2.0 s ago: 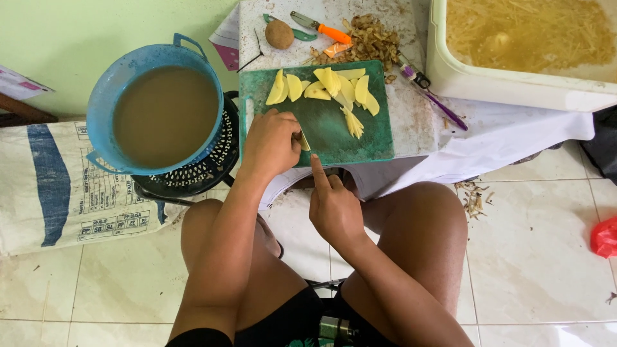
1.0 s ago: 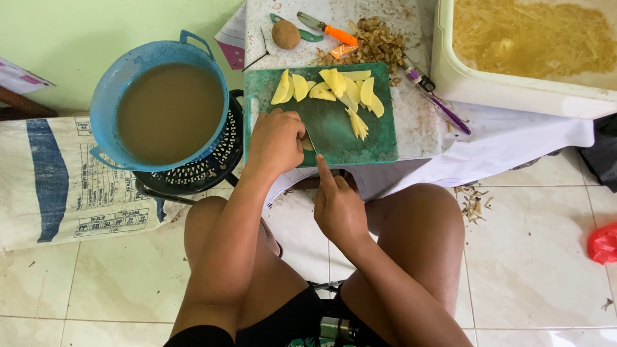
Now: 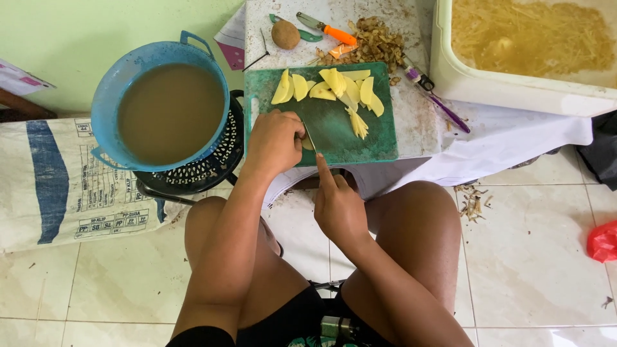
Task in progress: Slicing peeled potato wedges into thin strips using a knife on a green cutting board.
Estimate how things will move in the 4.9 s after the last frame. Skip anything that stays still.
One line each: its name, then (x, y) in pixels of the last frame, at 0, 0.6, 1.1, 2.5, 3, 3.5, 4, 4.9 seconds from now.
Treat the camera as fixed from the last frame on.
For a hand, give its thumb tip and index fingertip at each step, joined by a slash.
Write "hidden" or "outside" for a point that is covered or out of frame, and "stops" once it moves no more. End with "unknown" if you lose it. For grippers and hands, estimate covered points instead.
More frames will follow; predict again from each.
kitchen knife with dark handle: (316, 151) (310, 143) (315, 152) (353, 148) (340, 152) (323, 151) (318, 153) (317, 149)
left hand: (295, 140)/(301, 141) (293, 141)/(299, 142) (293, 141)/(300, 143) (319, 150)/(346, 133) (300, 140)/(304, 131) (304, 141)/(304, 142) stops
right hand: (326, 188)/(319, 154) (320, 179)/(315, 145) (325, 188)/(319, 156) (362, 179)/(350, 154) (346, 179)/(344, 147) (332, 183)/(327, 152) (326, 187)/(321, 156) (325, 184)/(320, 152)

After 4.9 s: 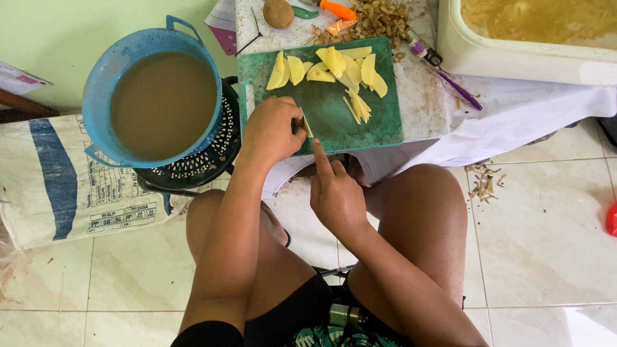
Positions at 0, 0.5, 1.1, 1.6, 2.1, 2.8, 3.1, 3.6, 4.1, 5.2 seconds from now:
kitchen knife with dark handle: (313, 138) (312, 136) (307, 129) (310, 140) (315, 151) (315, 153) (307, 135) (313, 145) (341, 134) (329, 140)
left hand: (299, 130)/(295, 131) (296, 131)/(295, 133) (295, 132)/(293, 135) (295, 132)/(294, 135) (294, 131)/(294, 134) (293, 131)/(293, 136) (293, 131)/(292, 136) (295, 134)/(293, 137) (296, 134)/(296, 133) (301, 119)/(300, 113)
right hand: (323, 175)/(316, 141) (321, 172)/(315, 138) (318, 166)/(312, 130) (320, 175)/(314, 143) (327, 188)/(320, 154) (328, 190)/(320, 155) (317, 172)/(310, 137) (323, 181)/(316, 148) (351, 167)/(343, 135) (339, 169)/(336, 137)

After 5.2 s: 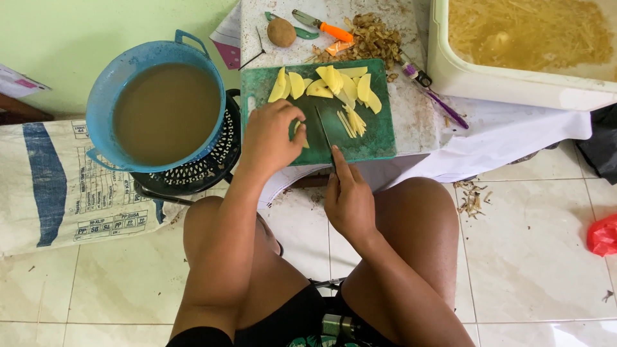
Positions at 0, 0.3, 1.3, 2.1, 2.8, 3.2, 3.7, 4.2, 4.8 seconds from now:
kitchen knife with dark handle: (330, 148) (317, 151) (311, 149) (310, 148) (310, 147) (310, 146) (315, 163) (317, 162) (321, 165)
left hand: (303, 128)/(303, 123) (295, 138)/(298, 140) (298, 141)/(297, 138) (297, 138)/(297, 139) (296, 139)/(295, 142) (297, 138)/(297, 140) (298, 140)/(298, 139) (299, 141)/(302, 135) (301, 144)/(304, 137)
right hand: (338, 177)/(337, 146) (325, 181)/(321, 151) (318, 185)/(312, 151) (318, 185)/(312, 151) (318, 183)/(312, 149) (318, 183)/(312, 150) (326, 202)/(320, 167) (329, 201)/(322, 167) (335, 207)/(327, 173)

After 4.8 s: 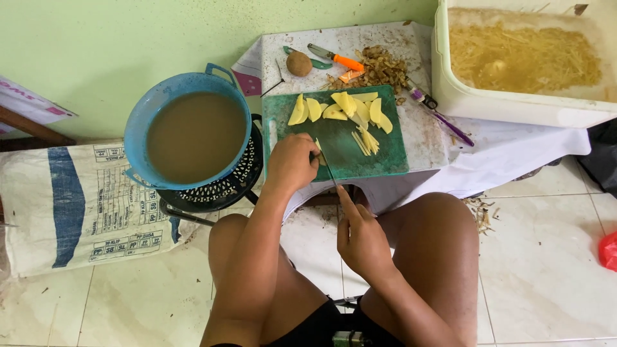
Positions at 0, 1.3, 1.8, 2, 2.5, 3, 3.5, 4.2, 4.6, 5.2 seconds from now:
kitchen knife with dark handle: (335, 181) (354, 173) (366, 172) (366, 174) (357, 178) (344, 177) (326, 174) stops
left hand: (314, 163)/(316, 156) (314, 162)/(316, 159) (325, 157)/(325, 139) (355, 155)/(346, 143) (365, 164)/(355, 149) (310, 161)/(308, 155) (310, 161)/(311, 160) stops
right hand: (348, 220)/(340, 188) (364, 204)/(358, 175) (374, 205)/(368, 181) (373, 207)/(367, 182) (367, 209)/(358, 183) (352, 208)/(348, 178) (337, 206)/(330, 177) stops

